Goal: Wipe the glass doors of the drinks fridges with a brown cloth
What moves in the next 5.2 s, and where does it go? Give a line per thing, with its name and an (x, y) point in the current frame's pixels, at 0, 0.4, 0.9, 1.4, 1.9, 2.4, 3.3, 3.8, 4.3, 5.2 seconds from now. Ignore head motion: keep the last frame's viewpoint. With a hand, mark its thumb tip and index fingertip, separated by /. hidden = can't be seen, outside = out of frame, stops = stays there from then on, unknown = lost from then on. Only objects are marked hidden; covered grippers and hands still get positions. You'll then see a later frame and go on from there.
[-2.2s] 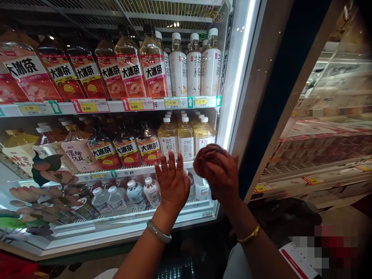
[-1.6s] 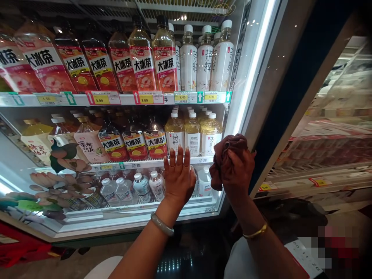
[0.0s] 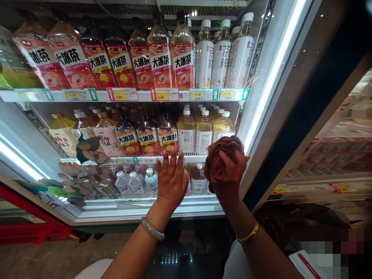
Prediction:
brown cloth: (222, 157) (208, 159) (199, 156) (180, 156) (171, 164) (140, 161) (97, 108) (78, 107) (91, 125) (106, 121)
left hand: (185, 171)/(182, 154) (174, 170)/(167, 152) (169, 170)/(162, 151) (155, 171)/(146, 153) (147, 171)/(135, 153) (132, 170)/(118, 151) (73, 147)/(46, 122) (53, 147)/(20, 119) (68, 142)/(41, 113) (93, 137)/(57, 108)
right hand: (213, 165)/(217, 155) (199, 166)/(199, 159) (191, 164)/(190, 156) (175, 169)/(172, 161) (170, 176)/(166, 167) (147, 175)/(137, 167) (99, 133)/(82, 121) (81, 125)/(62, 115) (97, 139)/(80, 133) (108, 139)/(96, 132)

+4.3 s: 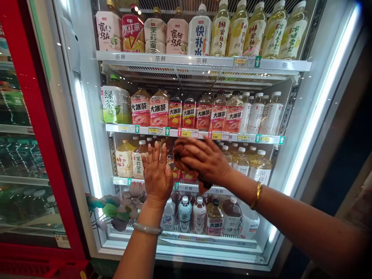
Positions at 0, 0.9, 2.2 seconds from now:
brown cloth: (186, 155) (199, 154) hidden
left hand: (166, 165)/(163, 146) (188, 164)/(182, 145) unknown
right hand: (187, 165)/(179, 160) (199, 167)/(191, 161) unknown

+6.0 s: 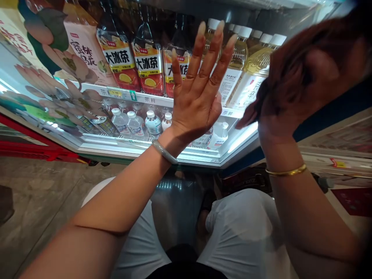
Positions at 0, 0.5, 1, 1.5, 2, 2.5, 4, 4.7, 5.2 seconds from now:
brown cloth: hidden (262, 62) (220, 75) (182, 85) (151, 91) (125, 89) (93, 74) (159, 92) (195, 98)
left hand: (219, 96)/(235, 47) (190, 85)/(193, 30) (158, 88)/(149, 32) (130, 84)/(118, 31) (112, 83)/(85, 27) (78, 76)/(30, 11) (56, 74)/outside (143, 97)/(125, 48) (173, 92)/(167, 36)

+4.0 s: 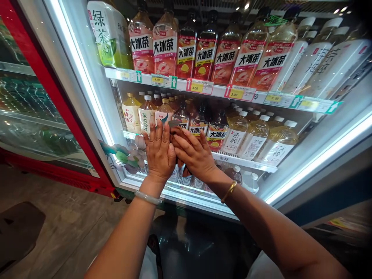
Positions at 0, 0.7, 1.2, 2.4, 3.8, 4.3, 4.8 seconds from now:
brown cloth: (183, 143) (221, 155) (244, 160) (283, 167) (304, 159) (297, 158) (285, 156)
left hand: (171, 146)/(167, 124) (208, 157)/(213, 138) (229, 156)/(237, 135) (269, 165)/(297, 147) (252, 166)/(271, 148) (243, 168)/(256, 149) (233, 165)/(245, 146)
right hand: (180, 154)/(173, 148) (221, 162)/(216, 154) (242, 166)/(239, 160) (272, 174)/(273, 167) (292, 163)/(298, 156) (287, 161)/(294, 156) (272, 159)/(276, 155)

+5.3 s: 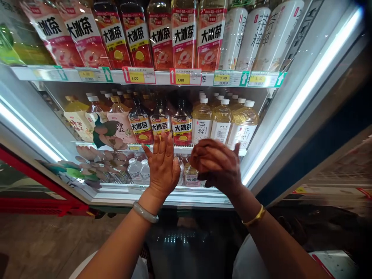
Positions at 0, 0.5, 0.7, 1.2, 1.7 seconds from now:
brown cloth: (207, 159) (188, 162) (206, 144) (188, 155) (175, 162)
left hand: (175, 159)/(170, 138) (170, 160)/(164, 140) (168, 162)/(163, 142) (162, 160)/(152, 140) (149, 164)/(139, 144)
right hand: (201, 164)/(202, 160) (184, 170)/(181, 167) (197, 149)/(200, 144) (181, 161)/(181, 156) (169, 168)/(167, 165)

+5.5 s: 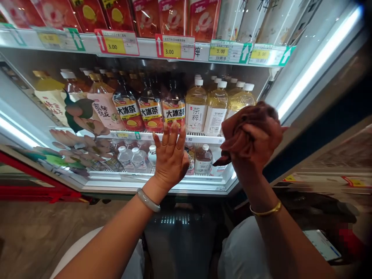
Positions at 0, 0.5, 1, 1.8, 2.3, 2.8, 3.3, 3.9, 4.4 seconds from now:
brown cloth: hidden hidden (189, 105) (119, 120) (110, 126) (105, 106) (139, 47) outside outside
left hand: (185, 154)/(184, 131) (158, 149)/(151, 122) (141, 141)/(121, 112) (98, 124)/(59, 86) (73, 118)/(18, 77) (81, 117)/(26, 72) unknown

